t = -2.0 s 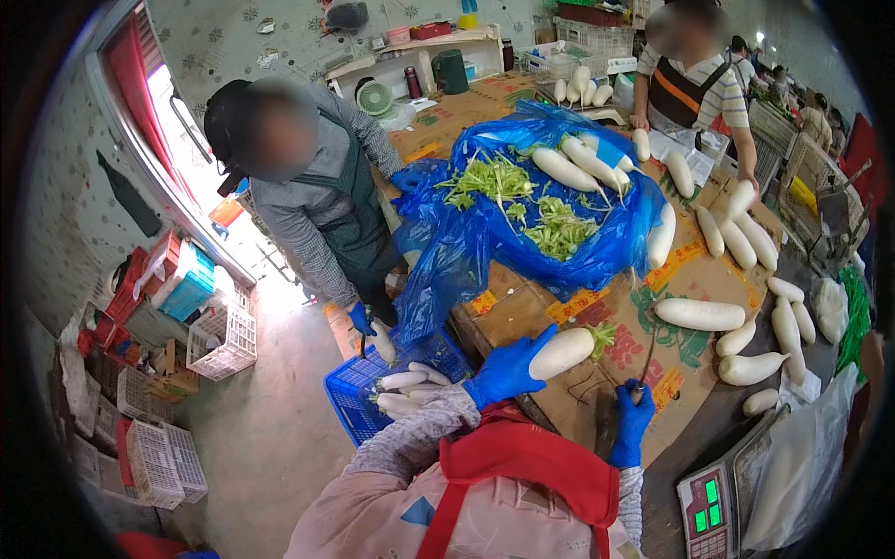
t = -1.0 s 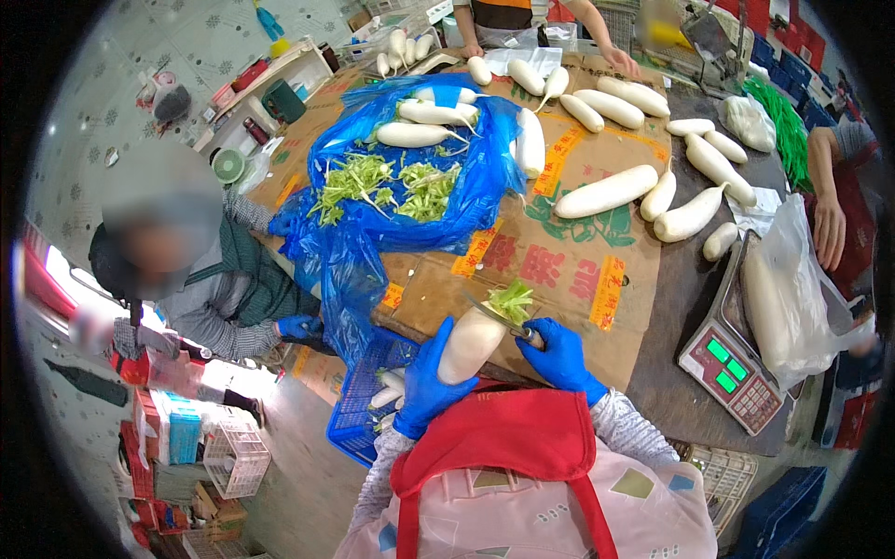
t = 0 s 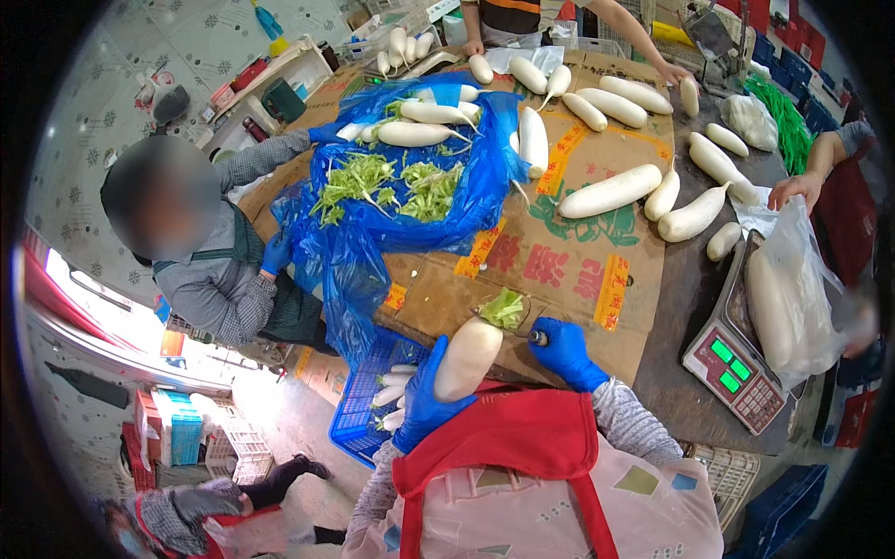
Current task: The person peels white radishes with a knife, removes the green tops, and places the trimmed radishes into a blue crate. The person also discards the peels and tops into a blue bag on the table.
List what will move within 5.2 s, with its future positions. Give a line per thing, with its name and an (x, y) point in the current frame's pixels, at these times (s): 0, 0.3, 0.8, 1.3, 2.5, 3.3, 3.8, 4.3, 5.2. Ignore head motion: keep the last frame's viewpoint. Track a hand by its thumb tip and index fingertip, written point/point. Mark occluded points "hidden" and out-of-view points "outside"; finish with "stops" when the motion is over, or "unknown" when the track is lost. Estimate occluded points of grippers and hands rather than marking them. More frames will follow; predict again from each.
curved knife: (520, 333) (488, 320) (543, 317) (471, 316) (586, 273) (544, 284) (531, 285) (580, 266) (644, 180)
white radish with long root: (468, 358) (467, 358) (426, 340) (444, 356) (450, 345) (431, 295) (475, 310) (539, 262) (660, 174)
green leafy radish top: (502, 309) (500, 305) (535, 304) stops
left hand: (473, 395)/(440, 342) (469, 387)/(443, 334) (438, 379)/(402, 313) (430, 384)/(443, 323) (443, 360)/(439, 316) (419, 284)/(446, 276) (475, 298)/(474, 286) (535, 318)/(525, 268) (546, 323)/(531, 278)
right hand: (531, 339)/(534, 333) (513, 328)/(518, 320) (537, 319)/(542, 316) (500, 329)/(506, 320) (533, 315)/(525, 309) (529, 322)/(527, 326) (523, 317)/(518, 312) (549, 302)/(550, 275) (617, 204)/(626, 187)

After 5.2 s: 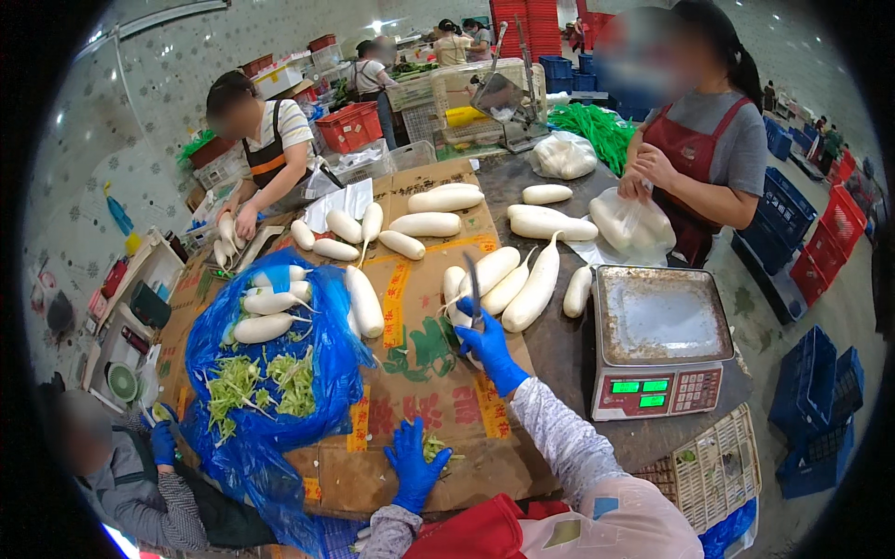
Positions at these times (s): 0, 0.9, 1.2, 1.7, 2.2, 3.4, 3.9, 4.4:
curved knife: (474, 291) (440, 350) (440, 352) (442, 349) (442, 353) (441, 357) (454, 352) (467, 346)
green leafy radish top: (435, 449) (453, 442) (471, 456) (363, 425) (262, 378) hidden hidden hidden
left hand: (452, 455)/(418, 423) (470, 445)/(456, 423) (487, 462)/(474, 442) (462, 446)/(460, 441) (279, 384)/(251, 364) (403, 474)/(390, 450) (409, 473)/(396, 448) (416, 476)/(404, 452)
right hand: (458, 327)/(461, 305) (447, 379)/(446, 369) (447, 381)/(447, 370) (449, 380)/(450, 368) (449, 380)/(451, 369) (449, 382)/(454, 371) (459, 377)/(463, 369) (471, 372)/(475, 370)

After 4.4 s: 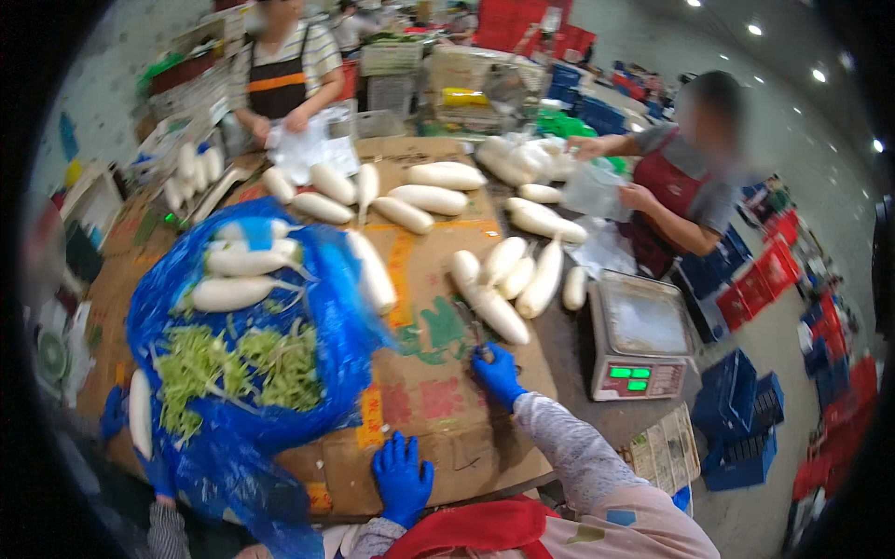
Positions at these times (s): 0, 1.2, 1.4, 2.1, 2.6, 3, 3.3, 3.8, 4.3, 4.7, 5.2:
thick white radish: hidden (318, 313) (318, 313) (318, 313) (318, 313) (318, 313) (318, 313) (330, 310) (322, 306) (319, 304) (246, 324)
large blue plastic bag: (249, 349) (259, 344) (261, 342) (267, 341) (261, 348) stops
left hand: (430, 465)/(413, 441) (412, 315)/(387, 297) (424, 334)/(400, 316) (406, 340)/(407, 337) (460, 334)/(451, 325) (437, 367)/(431, 365) (316, 339)/(311, 334) (373, 319)/(369, 319) (339, 303)/(328, 313) (333, 308)/(312, 303) (269, 329)/(230, 310)

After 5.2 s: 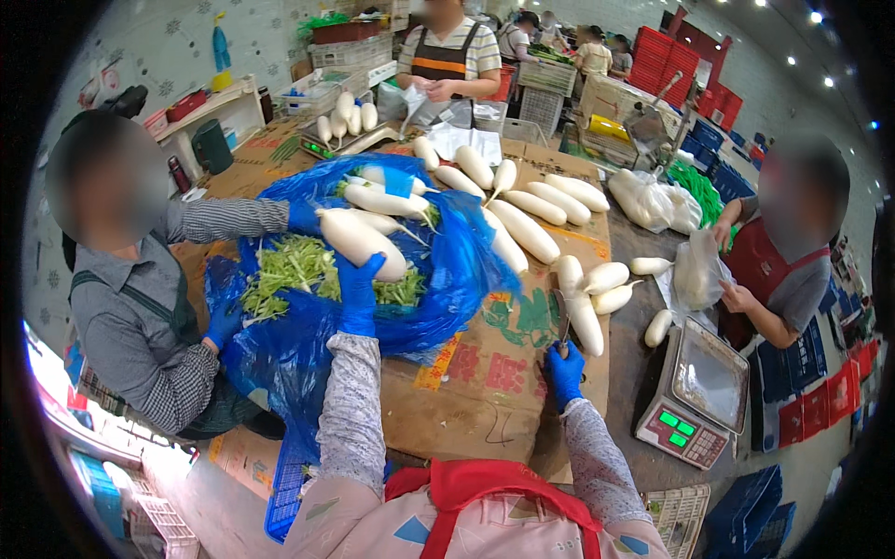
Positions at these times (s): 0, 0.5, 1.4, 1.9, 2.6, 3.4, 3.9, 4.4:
curved knife: (562, 326) (544, 331) (489, 375) (559, 363) (553, 382) (505, 395) (500, 394) (539, 409)
thick white radish: (362, 243) (442, 321) (474, 390) (490, 407) (494, 384) (471, 391) (476, 404) (477, 407)
left hand: (381, 254)/(350, 229) (451, 356)/(430, 298) (466, 418)/(462, 363) (470, 420)/(485, 374) (463, 357)/(457, 332) (473, 417)/(463, 361) (474, 426)/(467, 371) (476, 429)/(471, 373)
right hand: (552, 348)/(554, 352) (526, 357)/(529, 349) (519, 393)/(522, 384) (537, 395)/(525, 400) (515, 431)/(518, 391) (509, 404)/(517, 392) (509, 406)/(512, 400) (529, 412)/(534, 407)

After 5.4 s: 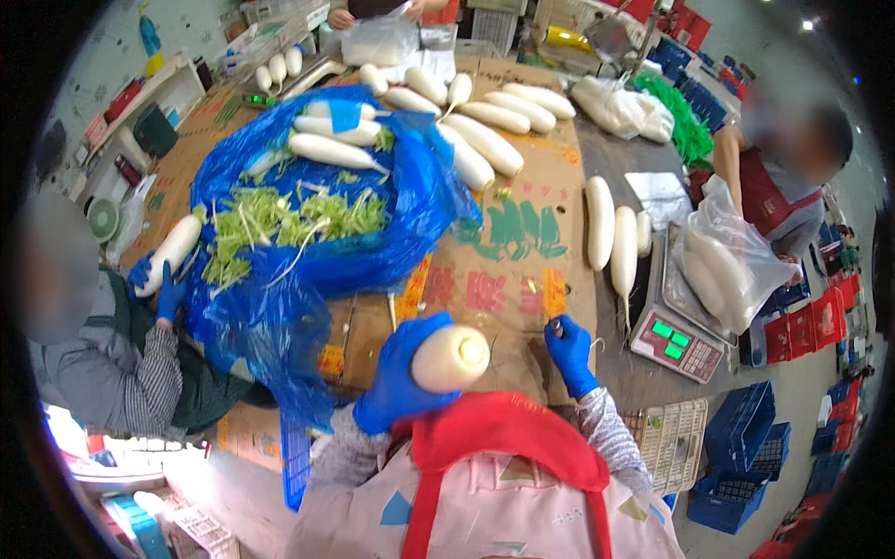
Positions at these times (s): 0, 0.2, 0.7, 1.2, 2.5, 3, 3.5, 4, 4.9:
curved knife: (551, 314) (524, 302) (514, 307) (583, 233) (560, 261) (565, 263) stops
thick white radish: (450, 359) (438, 322) (471, 324) (547, 216) stops
slender white radish: (331, 152) (331, 152) (331, 152) (331, 152) (331, 152) (331, 152) (331, 152) (331, 152) (321, 170)
left hand: (460, 388)/(443, 322) (454, 356)/(419, 293) (464, 332)/(456, 298) (481, 344)/(491, 330) (482, 215)/(477, 212) (436, 312)/(439, 306) (382, 314)/(390, 302) (361, 202)/(365, 185) (375, 190)/(374, 191)
right hand: (548, 324)/(553, 328) (507, 339)/(505, 329) (495, 349)/(486, 327) (553, 265)/(564, 244) (539, 286)/(541, 281) (540, 290)/(544, 283) (544, 287)/(547, 279) (544, 289)/(548, 283) (543, 295)/(549, 287)

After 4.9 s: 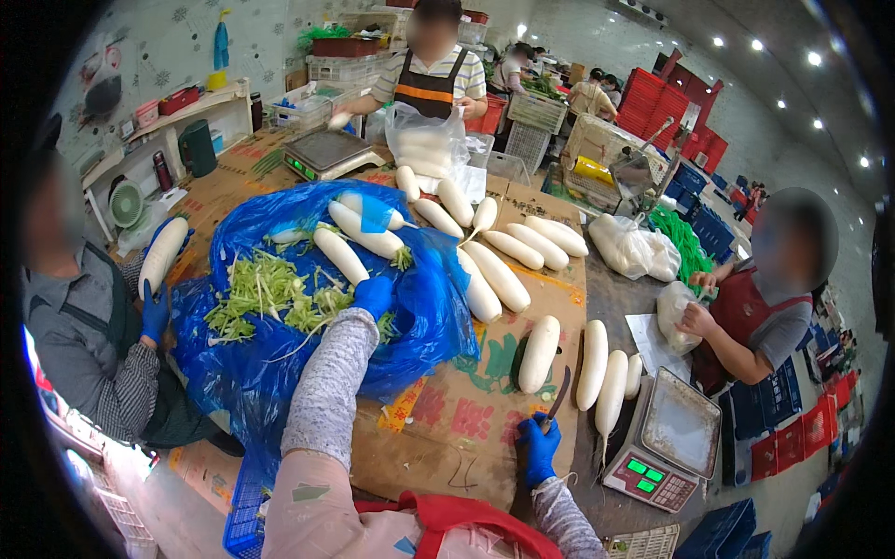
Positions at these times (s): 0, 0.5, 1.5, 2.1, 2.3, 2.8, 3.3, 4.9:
curved knife: (558, 398) (553, 393) (551, 395) (555, 387) (557, 395) (460, 430) (404, 400) (465, 412)
slender white radish: (341, 254) (332, 266) (327, 292) (360, 366) (364, 399) (356, 423) (352, 438) (408, 456)
left hand: (388, 290)/(386, 290) (353, 278)/(341, 270) (313, 291)/(329, 283) (354, 378)/(368, 371) (358, 414)/(377, 406) (353, 456)/(358, 432) (346, 473)/(357, 447) (364, 456)/(386, 429)
right hand: (527, 424)/(535, 417) (525, 419)/(530, 414) (523, 420)/(528, 417) (526, 416)/(530, 411) (526, 421)/(530, 416) (444, 434)/(449, 419) (426, 421)/(428, 412) (465, 434)/(441, 440)

